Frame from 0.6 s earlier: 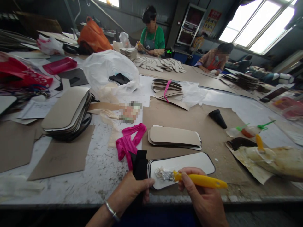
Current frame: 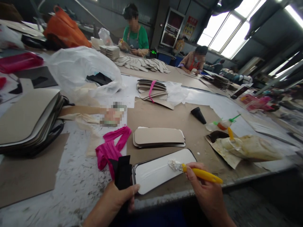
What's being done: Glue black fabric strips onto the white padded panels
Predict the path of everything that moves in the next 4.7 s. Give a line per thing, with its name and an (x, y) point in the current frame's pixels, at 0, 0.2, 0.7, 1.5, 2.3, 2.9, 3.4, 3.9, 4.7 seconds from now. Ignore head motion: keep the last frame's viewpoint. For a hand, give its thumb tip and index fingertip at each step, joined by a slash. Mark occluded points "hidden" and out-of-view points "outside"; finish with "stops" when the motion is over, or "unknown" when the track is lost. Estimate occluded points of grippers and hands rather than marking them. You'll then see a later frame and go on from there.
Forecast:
yellow-handled glue brush: (194, 172) (200, 169) (204, 174) (172, 190) (213, 172) (154, 186) (162, 183) (165, 182) (166, 184)
bundle of black fabric strips: (123, 175) (123, 176) (124, 175) (123, 176) (120, 176) (124, 202) (121, 203) (124, 200) (116, 205)
black fabric strip: hidden hidden hidden hidden hidden hidden (140, 187) (147, 184) (145, 201)
left hand: (142, 183)/(134, 193) (142, 183)/(135, 190) (144, 183)/(135, 195) (144, 184)/(137, 192) (140, 180)/(134, 183) (153, 209)/outside (149, 209)/(149, 213) (153, 203)/(151, 208) (147, 203)/(144, 180)
right hand: (189, 169)/(187, 168) (196, 167)/(193, 165) (200, 173)/(195, 167) (168, 189)/(164, 187) (207, 170)/(205, 165) (136, 199)/(143, 198) (146, 188)/(151, 198) (148, 189)/(152, 192) (151, 189)/(159, 196)

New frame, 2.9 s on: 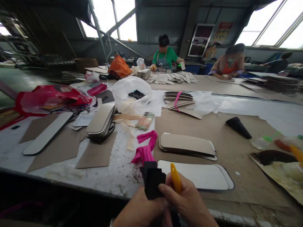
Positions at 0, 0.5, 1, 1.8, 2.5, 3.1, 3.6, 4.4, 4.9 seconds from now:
yellow-handled glue brush: (176, 180) (184, 180) (187, 179) (188, 181) (233, 199) (181, 165) (176, 163) (227, 175) (218, 170)
bundle of black fabric strips: (152, 182) (150, 183) (152, 182) (146, 182) (139, 185) (147, 165) (148, 164) (150, 163) (151, 164)
black fabric strip: hidden (165, 178) (170, 176) (168, 189) (207, 207) (190, 181) (188, 178) (186, 177) (183, 177)
left hand: (174, 192)/(171, 213) (171, 193)/(171, 201) (174, 191)/(173, 199) (169, 187)/(168, 174) (154, 197)/(155, 198) (162, 169)/(159, 168) (161, 169)/(159, 171) (163, 170)/(154, 182) (164, 171)/(155, 184)
right hand: (161, 184)/(166, 188) (169, 178)/(174, 191) (171, 178)/(175, 186) (173, 179)/(180, 191) (217, 190)/(208, 192) (176, 171)/(185, 176) (174, 168)/(179, 173) (224, 176)/(224, 180) (219, 173)/(221, 176)

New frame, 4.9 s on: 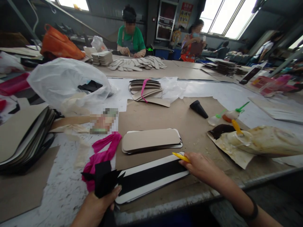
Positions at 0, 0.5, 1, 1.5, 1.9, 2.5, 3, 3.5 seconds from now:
yellow-handled glue brush: (183, 158) (184, 155) (206, 162) (200, 161) (193, 134) (184, 129) (183, 129) (180, 129)
bundle of black fabric strips: (106, 181) (106, 181) (98, 186) (91, 184) (106, 141) (114, 134) stops
white padded panel: (151, 177) (151, 177) (155, 177) (155, 178) (154, 143) (153, 138) stops
black fabric strip: (151, 175) (152, 174) (155, 177) (155, 177) (154, 143) (153, 137) stops
left hand: (124, 184)/(111, 206) (124, 183)/(112, 205) (116, 190)/(109, 200) (112, 188)/(105, 199) (124, 146)/(116, 157) (128, 138)/(125, 140) unknown
right hand: (183, 161)/(185, 163) (185, 157)/(186, 161) (190, 156)/(193, 170) (185, 160)/(187, 169) (182, 136)/(189, 142) (177, 133)/(183, 138) (176, 133)/(180, 139) (176, 133)/(178, 135)

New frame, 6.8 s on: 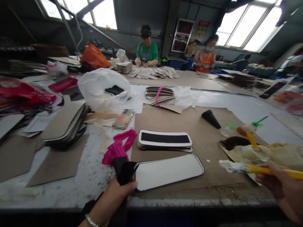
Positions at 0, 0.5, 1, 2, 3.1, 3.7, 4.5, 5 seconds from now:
yellow-handled glue brush: (258, 170) (169, 175) (168, 177) (206, 176) (223, 187) (166, 191) (167, 187) (160, 173)
bundle of black fabric strips: (124, 172) (124, 173) (124, 173) (123, 175) (113, 177) (121, 194) (121, 190) (122, 169)
black fabric strip: hidden hidden hidden hidden hidden (144, 186) (149, 197) (164, 192)
left hand: (138, 182)/(135, 183) (137, 183)/(134, 184) (137, 183)/(134, 185) (138, 181)/(134, 184) (130, 182)/(127, 187) (144, 208)/(144, 215) (135, 200)/(140, 208) (135, 178)/(132, 179)
right hand: (268, 164)/(252, 158) (166, 169)/(166, 171) (163, 171)/(163, 172) (202, 174)/(199, 170) (206, 179)/(200, 175) (148, 186)/(153, 193) (155, 184)/(155, 186) (153, 185)/(159, 187)

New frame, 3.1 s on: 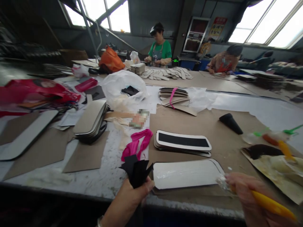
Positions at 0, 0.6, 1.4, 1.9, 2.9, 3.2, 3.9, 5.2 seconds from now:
yellow-handled glue brush: (258, 197) (193, 193) (194, 189) (181, 175) (163, 168) (211, 167) (209, 165) (235, 174)
bundle of black fabric strips: (137, 173) (147, 190) (147, 187) (142, 167) (144, 163) (143, 163) (147, 164) (136, 166)
black fabric strip: hidden (170, 186) (176, 196) (186, 194) (182, 183) (181, 174) (180, 175) (185, 171)
left hand: (154, 180)/(149, 184) (173, 207)/(170, 213) (162, 198)/(164, 206) (155, 177)/(151, 177) (156, 173)/(153, 175) (157, 172)/(151, 180) (160, 172)/(152, 182) (150, 171)/(146, 176)
right hand: (237, 187)/(227, 182) (175, 186)/(179, 194) (183, 185)/(180, 187) (174, 185)/(180, 189) (165, 174)/(166, 173) (205, 171)/(206, 174) (207, 168)/(208, 169) (218, 166)/(224, 175)

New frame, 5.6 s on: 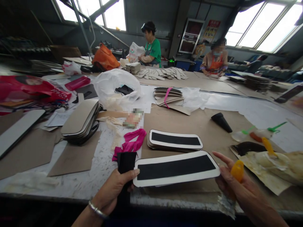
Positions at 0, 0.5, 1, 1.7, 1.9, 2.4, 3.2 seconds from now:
yellow-handled glue brush: (235, 177) (245, 181) (239, 177) (239, 170) (244, 156) (208, 131) (200, 136)
bundle of black fabric strips: (126, 165) (126, 161) (129, 160) (137, 167) (140, 148) (150, 127) (149, 131)
white padded panel: (176, 169) (178, 160) (178, 167) (180, 168) (188, 152) (178, 136) (175, 139)
black fabric strip: (176, 168) (178, 160) (178, 166) (181, 167) (193, 151) hidden hidden
left hand: (141, 169)/(137, 177) (141, 163)/(137, 168) (145, 165)/(139, 174) (145, 169)/(147, 158) (153, 154)/(152, 147) (157, 133)/(149, 136) (155, 136)/(151, 135)
right hand: (219, 166)/(213, 154) (222, 179)/(213, 156) (219, 166)/(222, 178) (219, 160)/(214, 163) (229, 145)/(215, 146) (198, 134)/(208, 140) (194, 138)/(201, 143)

